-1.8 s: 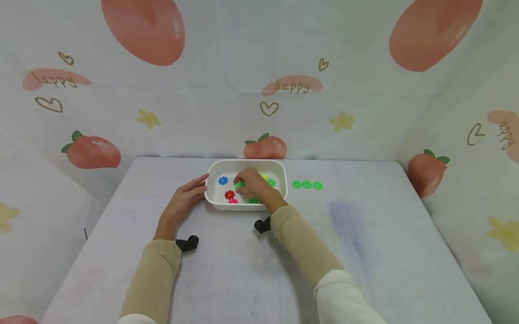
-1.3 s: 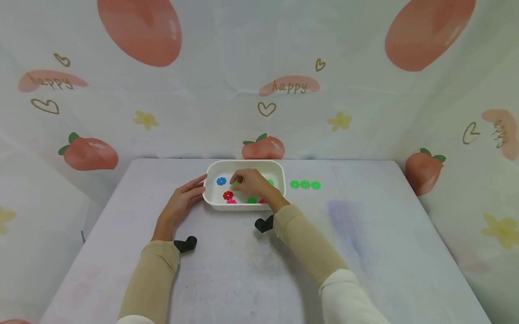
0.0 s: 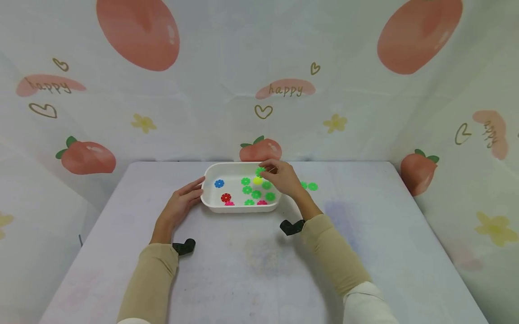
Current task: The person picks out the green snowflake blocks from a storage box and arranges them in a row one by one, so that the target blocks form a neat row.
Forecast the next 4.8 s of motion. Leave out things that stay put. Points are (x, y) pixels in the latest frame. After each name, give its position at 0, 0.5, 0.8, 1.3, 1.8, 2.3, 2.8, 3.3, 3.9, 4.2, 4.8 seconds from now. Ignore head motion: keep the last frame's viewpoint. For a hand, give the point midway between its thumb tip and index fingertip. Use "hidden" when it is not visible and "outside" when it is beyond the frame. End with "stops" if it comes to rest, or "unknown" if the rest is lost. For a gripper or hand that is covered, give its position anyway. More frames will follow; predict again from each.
green snowflake block: (260, 172) (276, 171) (285, 173) (302, 174) (317, 177) (322, 184) stops
right hand: (257, 171) (274, 170) (284, 170) (302, 171) (318, 174) (323, 181) (323, 184) (327, 173) (317, 164) (308, 165) (288, 166)

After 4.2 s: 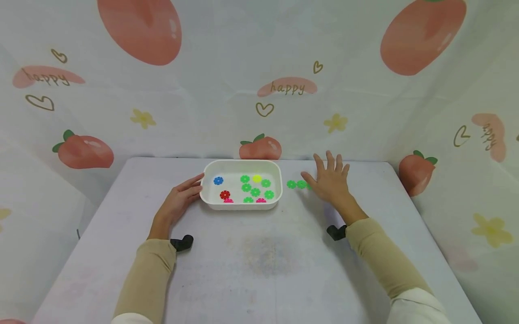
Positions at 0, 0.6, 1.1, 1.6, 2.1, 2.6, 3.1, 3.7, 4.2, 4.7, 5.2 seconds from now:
green snowflake block: (247, 187) (247, 187) (247, 187) (247, 187) (247, 187) (247, 187) (247, 187) (237, 190) (235, 190) (236, 184) (238, 169)
right hand: (308, 164) (288, 165) unknown

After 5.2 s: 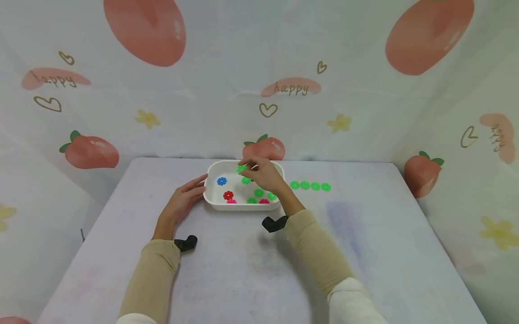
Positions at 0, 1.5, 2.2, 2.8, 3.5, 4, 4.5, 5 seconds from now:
green snowflake block: (242, 169) (301, 168) (321, 174) (335, 181) (335, 186) stops
right hand: (237, 170) (301, 166) (322, 172) (336, 180) (338, 184) (340, 180) (332, 171) unknown

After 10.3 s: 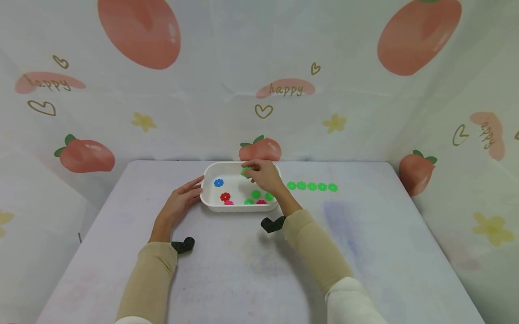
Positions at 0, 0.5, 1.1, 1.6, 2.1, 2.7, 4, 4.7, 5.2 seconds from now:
green snowflake block: (246, 172) (255, 171) (274, 173) (291, 173) (311, 175) (330, 177) (343, 186) stops
right hand: (240, 170) (251, 168) (271, 170) (291, 171) (310, 173) (330, 176) (345, 186) (348, 171) (337, 162)

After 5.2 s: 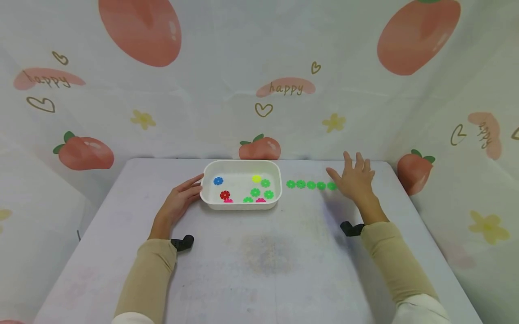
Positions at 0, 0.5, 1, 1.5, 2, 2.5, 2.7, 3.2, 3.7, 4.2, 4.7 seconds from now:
green snowflake block: (248, 201) (248, 201) (248, 201) (248, 201) (248, 201) (248, 201) (248, 201) (248, 201) (248, 201) (247, 199) (240, 192)
right hand: (336, 160) (322, 160) (307, 161) (292, 165) unknown

